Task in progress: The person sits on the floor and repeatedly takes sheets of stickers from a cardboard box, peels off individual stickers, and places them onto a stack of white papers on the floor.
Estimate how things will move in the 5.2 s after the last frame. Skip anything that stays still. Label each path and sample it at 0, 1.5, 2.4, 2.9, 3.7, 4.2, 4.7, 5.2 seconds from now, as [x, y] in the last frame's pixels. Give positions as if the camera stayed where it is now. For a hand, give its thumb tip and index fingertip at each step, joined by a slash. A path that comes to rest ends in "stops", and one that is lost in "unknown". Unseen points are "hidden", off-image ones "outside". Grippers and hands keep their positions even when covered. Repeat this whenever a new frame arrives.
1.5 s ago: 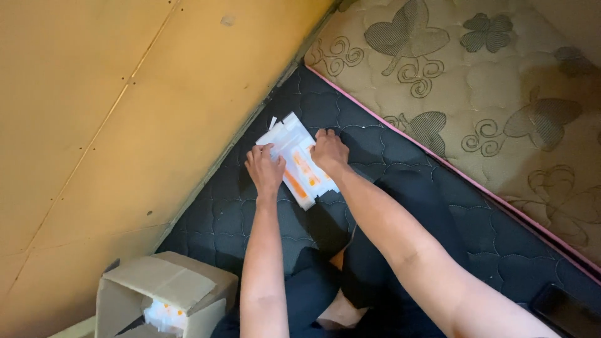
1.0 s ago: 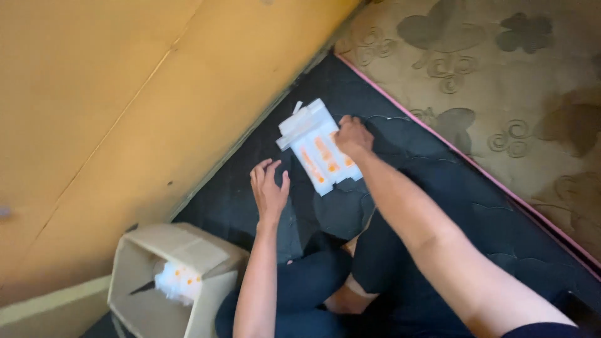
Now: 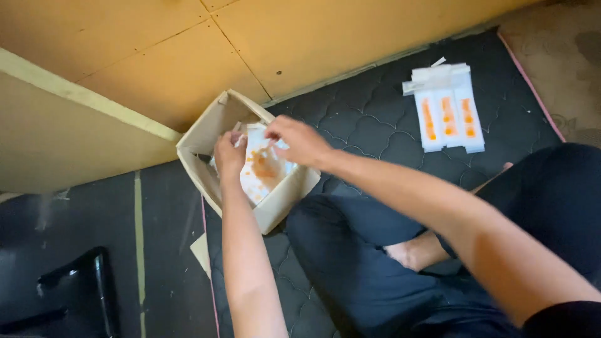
translucent plastic sleeve with orange print: hidden [231, 158] [405, 122] [411, 122] [408, 122] [406, 118] stops
left hand: [246, 137]/[240, 135] [218, 157]/[210, 160] [380, 131]/[377, 127] [377, 130]/[377, 129] [371, 130]/[372, 127] [369, 128]/[368, 124] [366, 127]/[364, 124] [364, 127]/[363, 124]
right hand: [272, 149]/[268, 138] [244, 153]/[246, 155] [443, 114]/[443, 115] [451, 111]/[447, 112] stops

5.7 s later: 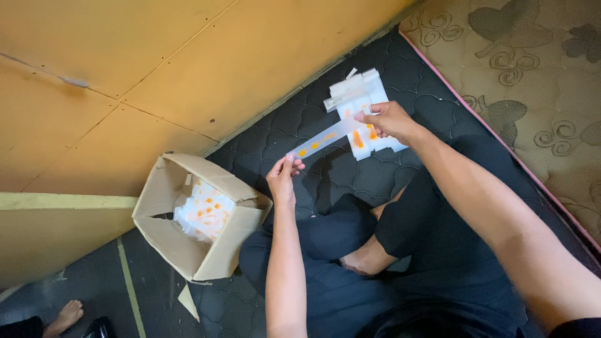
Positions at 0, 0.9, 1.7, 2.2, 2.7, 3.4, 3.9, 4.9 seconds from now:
translucent plastic sleeve with orange print: [325, 139] [323, 137] [326, 138] [323, 137] [323, 137] [327, 143] [335, 147] [321, 142]
left hand: [291, 157]/[292, 153] [293, 159]/[278, 147] [291, 157]/[287, 152] [288, 156]/[285, 151] [287, 157]/[283, 152] [291, 159]/[285, 152] [309, 172]/[315, 160] [339, 176]/[339, 179]
right hand: [359, 118]/[361, 123] [362, 123]/[364, 108] [363, 123]/[363, 115] [363, 121]/[365, 119] [361, 121]/[363, 120] [366, 123]/[358, 112] [359, 126]/[345, 122] [306, 107]/[301, 106]

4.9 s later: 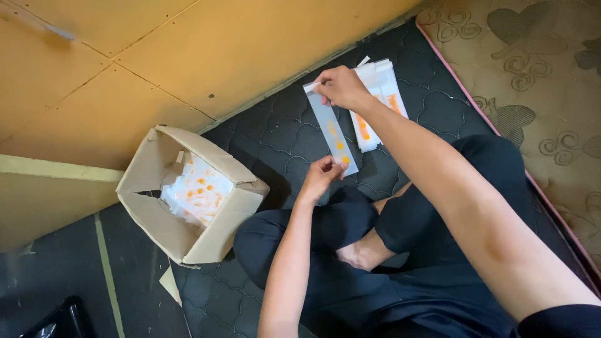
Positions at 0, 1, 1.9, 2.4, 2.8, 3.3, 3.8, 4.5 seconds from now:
translucent plastic sleeve with orange print: [331, 129] [334, 131] [338, 134] [331, 123] [322, 122] [330, 149] [330, 156] [331, 157]
left hand: [346, 166]/[345, 169] [348, 168]/[346, 170] [350, 169]/[344, 167] [316, 120]/[330, 118] [304, 112]/[314, 103] [318, 132]/[320, 121] [318, 140]/[321, 132] [318, 140]/[322, 132]
right hand: [319, 90]/[313, 89] [324, 90]/[320, 88] [326, 97]/[325, 94] [351, 150]/[340, 150] [339, 160]/[340, 167] [341, 185]/[340, 185] [346, 189]/[342, 187] [346, 190]/[342, 188]

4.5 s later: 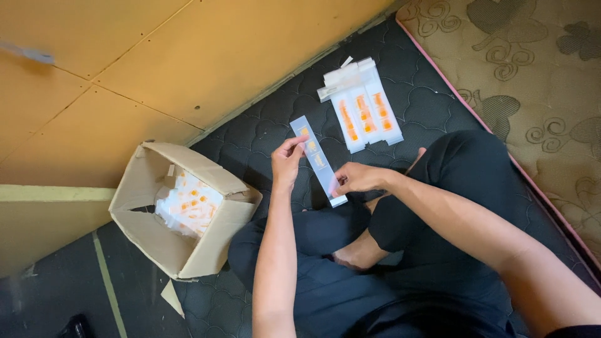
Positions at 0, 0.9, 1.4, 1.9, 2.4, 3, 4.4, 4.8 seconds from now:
translucent plastic sleeve with orange print: [318, 161] [343, 156] [335, 145] [313, 145] [307, 148] [301, 150] [347, 132] [380, 85]
left hand: [304, 146]/[307, 138] [349, 174]/[336, 148] [329, 163]/[330, 159] [283, 160]/[282, 158] [273, 167]/[273, 163] [264, 159]/[263, 157] [306, 106]/[309, 104] [343, 111]/[338, 99]
right hand: [335, 194]/[331, 191] [338, 145]/[335, 140] [327, 151]/[329, 149] [341, 128]/[344, 130] [345, 130]/[345, 123] [346, 142]/[343, 135] [343, 121]/[341, 117] [380, 72]/[377, 66]

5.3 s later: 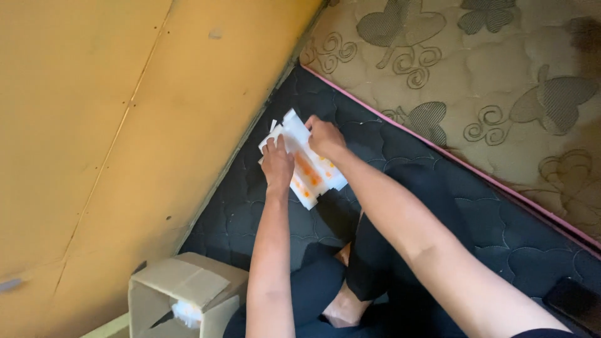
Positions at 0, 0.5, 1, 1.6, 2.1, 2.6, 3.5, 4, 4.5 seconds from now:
left hand: [291, 157]/[280, 137] [287, 150]/[282, 142] [282, 151]/[278, 144] [283, 148]/[280, 142] [290, 151]/[285, 142] [292, 151]/[281, 135] [215, 259]/[207, 253] [160, 309]/[157, 307] [222, 288]/[211, 276]
right hand: [311, 138]/[308, 129] [315, 136]/[313, 129] [308, 139]/[306, 131] [310, 142]/[312, 136] [311, 142]/[315, 139] [310, 142]/[315, 138] [294, 145]/[297, 138] [172, 292]/[166, 286] [212, 291]/[207, 282]

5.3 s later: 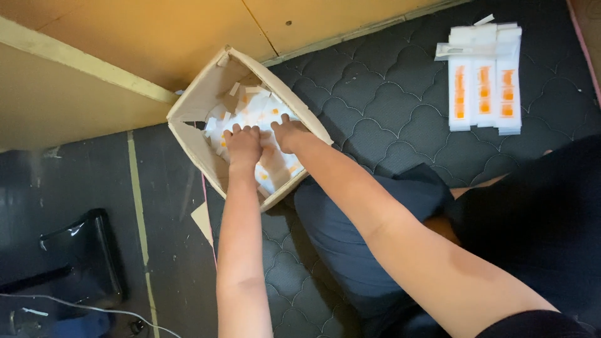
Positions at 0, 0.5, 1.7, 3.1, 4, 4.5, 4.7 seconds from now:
translucent plastic sleeve with orange print: hidden [259, 137] [379, 94] [451, 97] stops
left hand: [252, 140]/[256, 136] [239, 132]/[243, 135] [324, 112]/[318, 105] [398, 106]/[398, 97] [398, 111]/[396, 104] stops
right hand: [293, 145]/[278, 129] [272, 138]/[270, 122] [432, 81]/[431, 80] [508, 91]/[506, 96] stops

